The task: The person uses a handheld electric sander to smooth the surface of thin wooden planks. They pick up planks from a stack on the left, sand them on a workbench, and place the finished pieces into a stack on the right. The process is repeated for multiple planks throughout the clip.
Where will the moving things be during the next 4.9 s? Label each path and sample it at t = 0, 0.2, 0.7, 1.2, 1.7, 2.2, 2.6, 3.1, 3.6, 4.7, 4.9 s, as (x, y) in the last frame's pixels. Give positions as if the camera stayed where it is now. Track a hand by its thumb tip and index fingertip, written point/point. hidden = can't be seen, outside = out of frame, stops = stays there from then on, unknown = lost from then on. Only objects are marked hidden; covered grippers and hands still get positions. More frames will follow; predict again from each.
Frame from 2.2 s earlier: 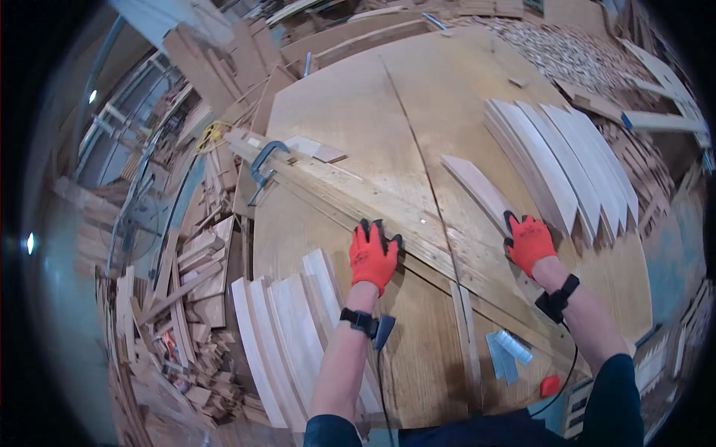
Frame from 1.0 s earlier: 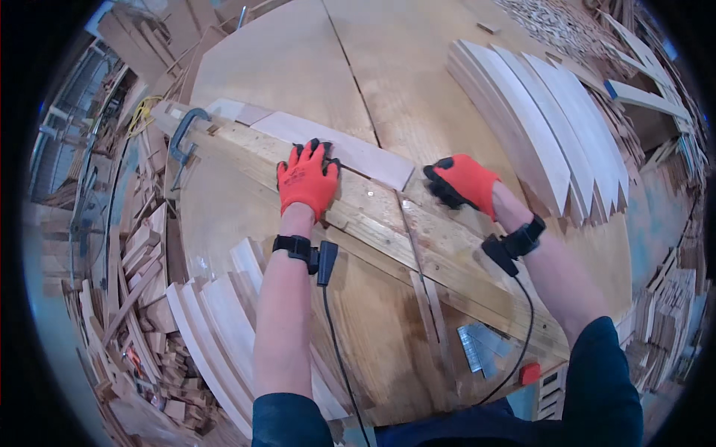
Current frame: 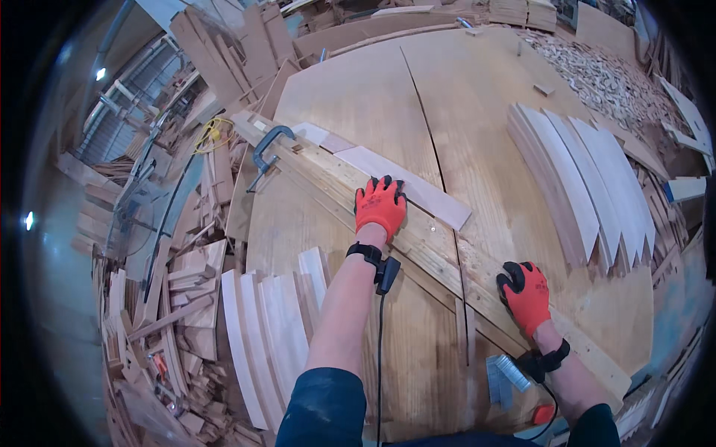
pale wooden plank: (405, 184) (395, 179) (383, 145) (382, 137) (380, 143) (370, 144) (376, 143) (381, 152) (378, 150) (371, 151) (405, 139)
plywood sliding saw table with angled fence: (431, 235) (406, 218) (390, 184) (388, 179) (390, 182) (381, 179) (391, 182) stops
left hand: (401, 197)/(393, 181) (385, 186)/(380, 174) (370, 148)/(366, 137) (365, 141)/(361, 131) (368, 146)/(362, 138) (363, 148)/(354, 140) (368, 152)/(361, 140) (325, 235)/(297, 216) (328, 237)/(301, 220) (320, 230)/(292, 219) (313, 228)/(281, 221)
right hand: (504, 282)/(510, 269) (476, 259)/(483, 249) (462, 210)/(464, 203) (462, 204)/(463, 196) (470, 204)/(470, 201) (457, 205)/(460, 201) (399, 158)/(405, 139) (399, 154)/(411, 145) (400, 165)/(409, 147) (385, 159)/(386, 142) (422, 148)/(420, 133)

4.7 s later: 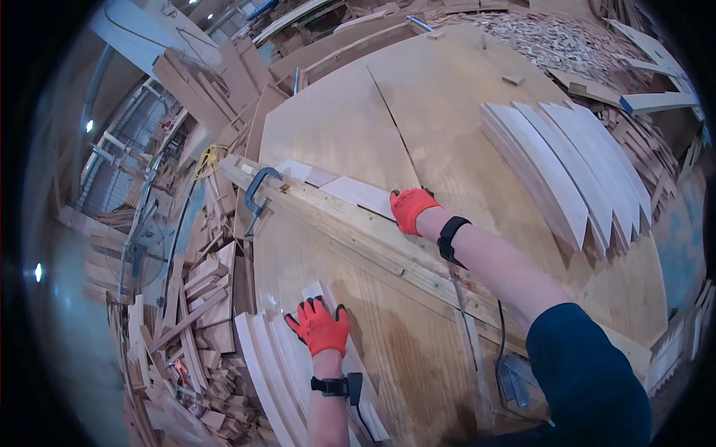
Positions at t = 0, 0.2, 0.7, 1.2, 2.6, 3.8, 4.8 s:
pale wooden plank: (378, 200) (413, 181) (557, 121) (597, 146) (619, 163) stops
pale wooden plank: (345, 360) (345, 360) (330, 351) (388, 291) (475, 245) (481, 248) (482, 244)
left hand: (343, 313)/(308, 302) (333, 310)/(295, 303) (321, 290)/(297, 281) (455, 285)/(458, 235) (372, 274)/(350, 260) (378, 265)/(355, 254) (377, 261)/(355, 252)
right hand: (403, 220)/(400, 199) (443, 202)/(437, 184) (589, 169)/(589, 143) (622, 189)/(623, 168) (493, 268)/(491, 241) (493, 270)/(496, 247) (492, 262)/(494, 239)

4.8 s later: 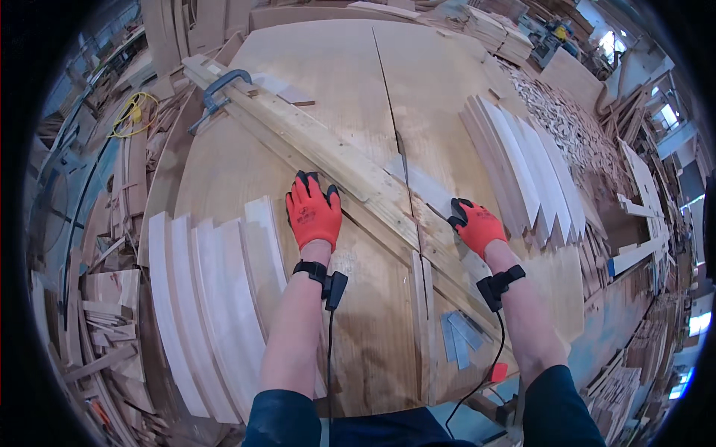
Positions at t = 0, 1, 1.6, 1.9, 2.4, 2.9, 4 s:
pale wooden plank: (447, 206) (470, 188) (488, 209) (505, 214) (506, 206) (394, 152) (378, 142)
plywood sliding saw table with angled fence: (383, 196) (388, 190) (417, 191) stops
small triangular wood offcut: (395, 168) (395, 168) (422, 169) hidden hidden hidden hidden
left hand: (331, 192)/(308, 175) (327, 200)/(302, 180) (433, 188)/(410, 172) (495, 362)/(491, 349) (518, 192)/(505, 147) (402, 204)/(384, 180) (378, 161)/(365, 146)
right hand: (455, 226)/(458, 205) (466, 204)/(472, 190) (515, 275)/(523, 244) (528, 286)/(533, 253) (527, 267)/(533, 239) (445, 201)/(442, 181) (467, 203)/(466, 195)

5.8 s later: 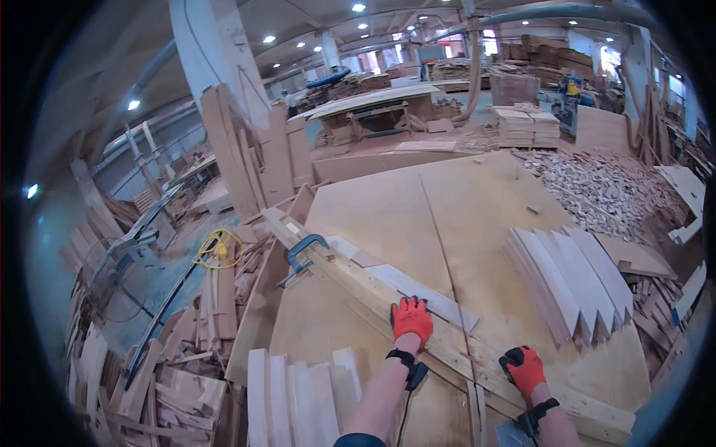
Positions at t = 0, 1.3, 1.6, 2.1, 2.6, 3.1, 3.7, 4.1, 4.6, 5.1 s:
pale wooden plank: (421, 293) (438, 414) (428, 435) (425, 427) (451, 438) (660, 379) (644, 362) (636, 357) (647, 362) (647, 362)
pale wooden plank: (349, 391) (349, 391) (349, 391) (349, 391) (349, 391) (349, 391) outside outside outside (503, 439)
plywood sliding saw table with angled fence: (442, 341) outside stops
left hand: (426, 313)/(418, 302) (438, 435)/(426, 423) outside/(430, 445) outside outside outside outside outside outside outside
right hand: (502, 364)/(509, 359) (488, 443)/(505, 428) outside outside/(458, 431) outside (651, 412)/(661, 392) (646, 395)/(653, 380) (646, 382)/(652, 366) outside/(610, 444) outside

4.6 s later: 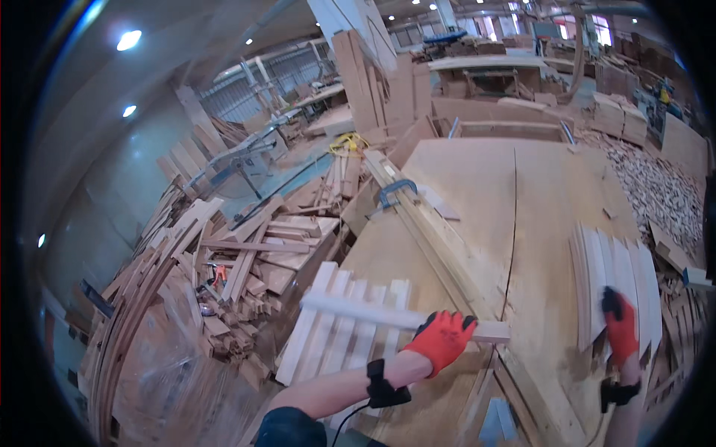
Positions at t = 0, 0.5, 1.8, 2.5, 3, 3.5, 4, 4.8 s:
pale wooden plank: (405, 320) (530, 315) (532, 296) (540, 235) (544, 219) (544, 226) (542, 253) (564, 316)
plywood sliding saw table with angled fence: (479, 296) (479, 296) (486, 273) (501, 209) (502, 199) (501, 207) (498, 238) (493, 290)
small triangular wood offcut: hidden hidden hidden hidden hidden (518, 221) (518, 221) (510, 281)
left hand: (452, 341)/(467, 320) (497, 338)/(503, 311) (447, 285)/(433, 270) (470, 230)/(456, 220) (479, 210)/(466, 202) (478, 222)/(465, 214) (469, 251)/(455, 240) (450, 308)/(437, 291)
right hand: (601, 319)/(608, 298) (538, 376)/(561, 344) (536, 317)/(540, 299) (547, 249)/(549, 239) (551, 231)/(551, 219) (553, 241)/(555, 230) (548, 271)/(551, 257) (507, 275)/(522, 276)

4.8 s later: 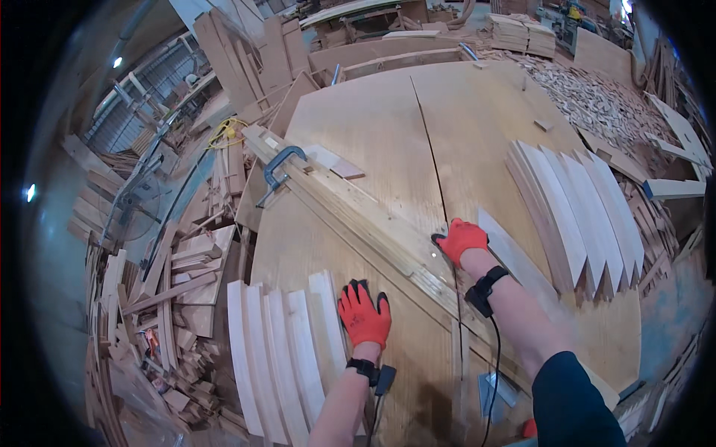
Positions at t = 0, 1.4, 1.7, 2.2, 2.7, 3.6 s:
pale wooden plank: (524, 268) (483, 245) (462, 226) (403, 208) (415, 220) (412, 213)
left hand: (382, 298)/(359, 282) (388, 301)/(365, 287) (386, 304)/(363, 289) (389, 305)/(365, 290) (403, 263)/(387, 242) (400, 228)/(396, 213)
right hand: (439, 237)/(458, 231) (497, 249)/(496, 238) (476, 237)/(479, 223) (415, 217)/(418, 206) (469, 239)/(475, 228) (467, 257)/(473, 240)

